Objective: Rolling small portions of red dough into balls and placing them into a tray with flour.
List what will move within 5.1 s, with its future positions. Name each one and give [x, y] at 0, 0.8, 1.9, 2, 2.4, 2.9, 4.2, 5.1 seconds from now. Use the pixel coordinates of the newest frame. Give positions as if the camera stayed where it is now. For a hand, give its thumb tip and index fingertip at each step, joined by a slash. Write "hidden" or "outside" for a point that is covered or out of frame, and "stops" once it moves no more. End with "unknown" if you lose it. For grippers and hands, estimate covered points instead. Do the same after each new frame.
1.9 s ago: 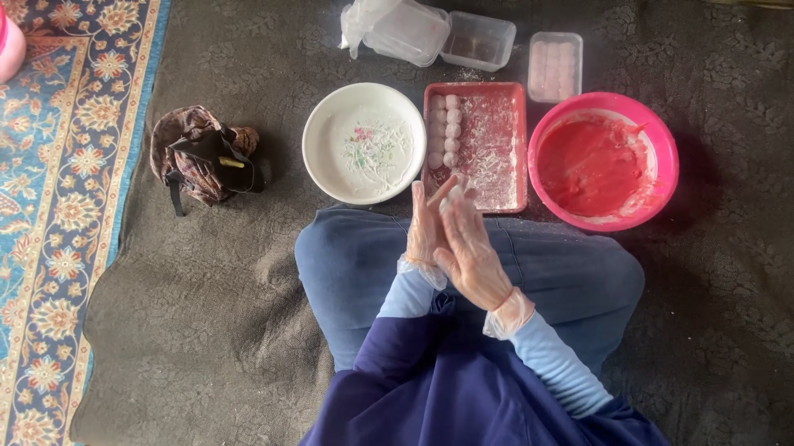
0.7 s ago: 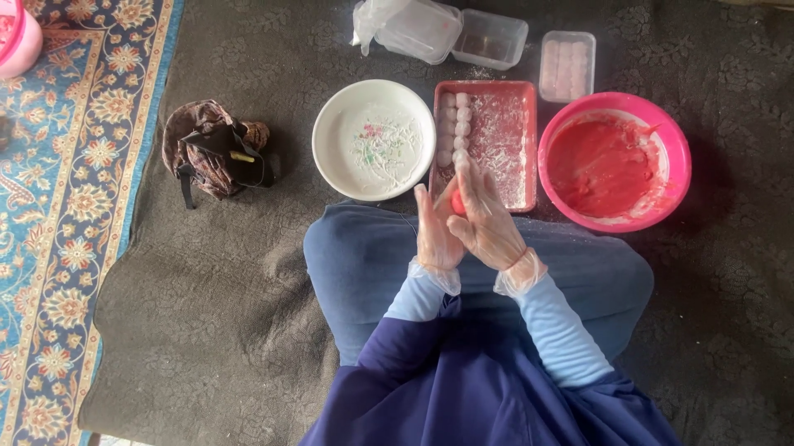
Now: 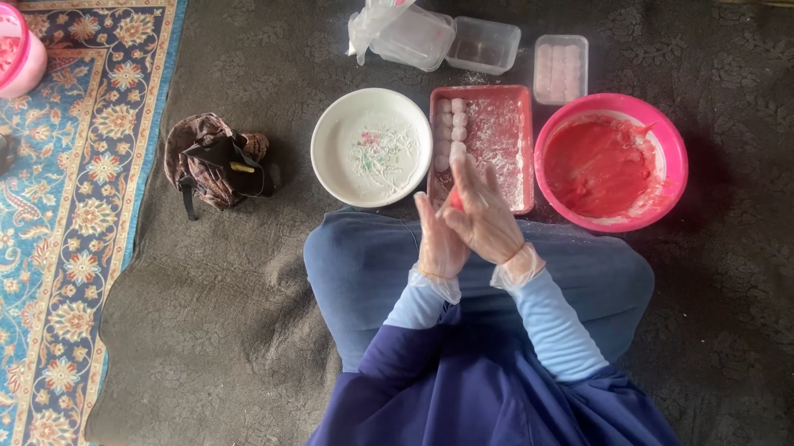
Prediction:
small red dough ball: [455, 198] [466, 195] [453, 217] [453, 223] [444, 221] [434, 209] [377, 129] [366, 110]
left hand: [415, 190]/[458, 154] [406, 197]/[455, 166] [400, 192]/[453, 165] [401, 191]/[456, 165] [404, 190]/[458, 169] [396, 190]/[446, 168] [316, 141]/[336, 143] [320, 139]/[334, 139]
right hand: [443, 222]/[456, 158] [442, 268]/[452, 200] [452, 287]/[458, 212] [477, 281]/[473, 207] [450, 237]/[443, 222] [439, 253]/[450, 209] [395, 148]/[401, 141] [384, 192]/[386, 191]

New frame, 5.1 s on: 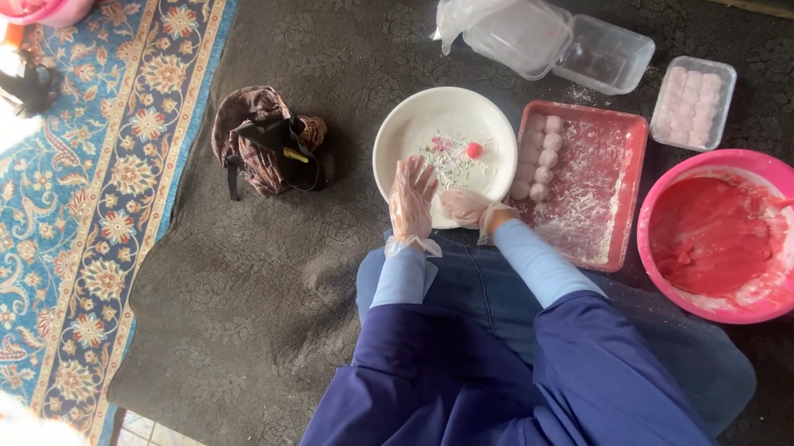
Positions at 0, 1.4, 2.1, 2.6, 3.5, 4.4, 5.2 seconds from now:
small red dough ball: [474, 150] [474, 150] [474, 150] [474, 150] [467, 185] [467, 172] [460, 176]
left hand: [398, 164]/[410, 157] [425, 163]/[404, 156] [482, 161]/[479, 155] [439, 179]/[438, 178] [442, 167]/[445, 169] stops
right hand: [447, 209]/[448, 207] [555, 236]/[555, 219] [549, 240]/[550, 221] [492, 192]/[489, 181] [462, 202]/[470, 203] [461, 193]/[460, 187] [452, 189]/[459, 178]

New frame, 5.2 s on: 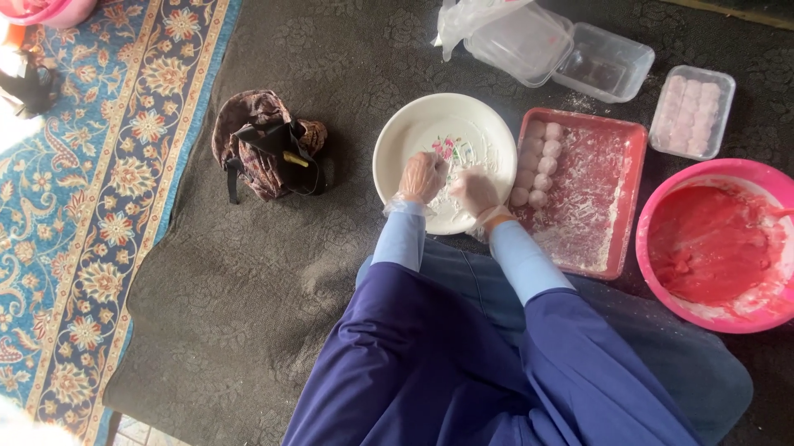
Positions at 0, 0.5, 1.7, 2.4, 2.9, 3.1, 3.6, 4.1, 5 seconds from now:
right hand: [451, 191]/[458, 180] [463, 186]/[464, 177] [440, 196]/[444, 187] [469, 191]/[475, 191] [459, 187]/[455, 166] [461, 183]/[465, 182] [469, 189]/[482, 192] [467, 199]/[477, 204] [460, 194]/[458, 192]

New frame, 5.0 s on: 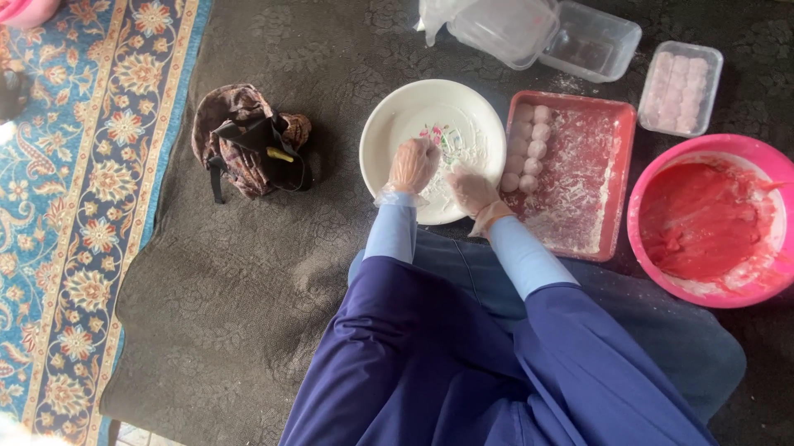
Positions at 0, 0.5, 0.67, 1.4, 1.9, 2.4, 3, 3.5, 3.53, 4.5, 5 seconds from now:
small red dough ball: hidden [553, 134] [571, 119] [563, 110] [580, 140] stops
left hand: [432, 150]/[433, 157] [432, 150]/[433, 158] [434, 150]/[432, 160] [432, 147]/[430, 158] [434, 147]/[431, 159] [457, 175]/[456, 184] [572, 247]/[565, 251] [663, 266]/[644, 239] [664, 265]/[645, 238] [655, 285]/[639, 274] [679, 350]/[661, 334]
right hand: [452, 184]/[450, 181] [551, 127]/[558, 126] [559, 119]/[570, 111] [555, 107]/[566, 104] [651, 135]/[656, 123] outside outside outside outside [638, 248]/[641, 226] [695, 261]/[693, 241]

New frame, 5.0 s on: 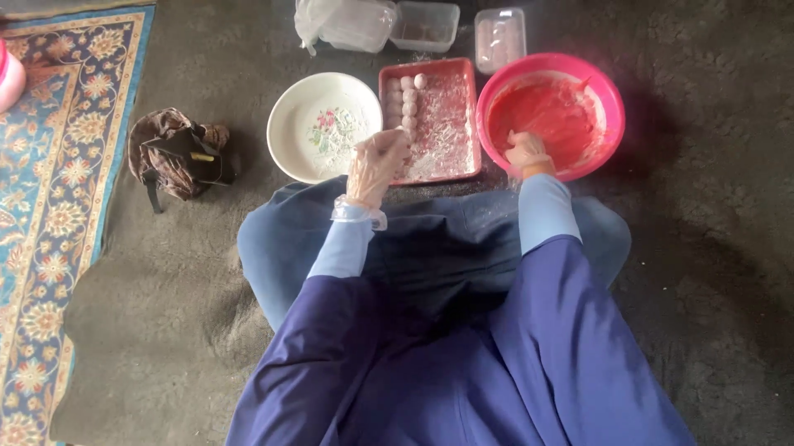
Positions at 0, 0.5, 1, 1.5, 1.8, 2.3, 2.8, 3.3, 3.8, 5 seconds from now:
stretchy piece of red dough: hidden hidden hidden [488, 145] [489, 145] [500, 131] [504, 137] [506, 155] [503, 115] [458, 143]
left hand: [404, 136]/[407, 141] [465, 141]/[460, 139] [477, 158]/[471, 158] [473, 158]/[467, 156] [472, 158]/[466, 156] [476, 147]/[465, 143] [502, 157]/[503, 154] [497, 161]/[498, 168] [492, 129]/[491, 126] [460, 146]/[459, 138]
right hand: [510, 148]/[509, 138] [503, 153]/[501, 130] [481, 155]/[486, 158] [484, 149]/[482, 143] [488, 144]/[491, 136] [498, 132]/[498, 117] [487, 136]/[492, 123] [489, 154]/[496, 145] [503, 117]/[501, 107] [454, 144]/[460, 132]

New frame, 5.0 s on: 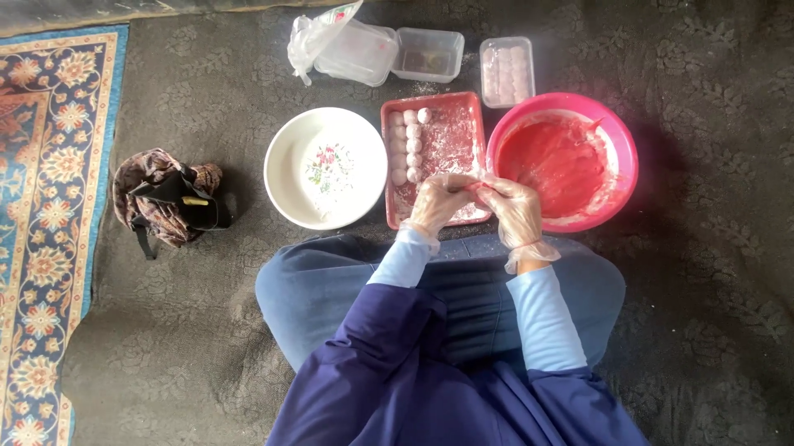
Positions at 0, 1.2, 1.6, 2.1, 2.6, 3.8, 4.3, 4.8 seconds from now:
stretchy piece of red dough: [476, 187] [454, 191] [455, 195] [454, 195] [443, 199] [421, 191] [433, 192] [432, 202]
left hand: [479, 191]/[478, 180] [456, 191]/[451, 185] [445, 190]/[441, 185] [436, 191]/[433, 189] [453, 196]/[444, 191] [419, 185]/[418, 178] [426, 188]/[428, 177] [430, 195]/[426, 187]
right hand: [473, 188]/[480, 175] [441, 207]/[449, 181] [461, 193]/[469, 181] [470, 199]/[474, 186] [452, 217]/[454, 196] [520, 183]/[530, 167] [475, 182]/[481, 163] [434, 203]/[436, 190]

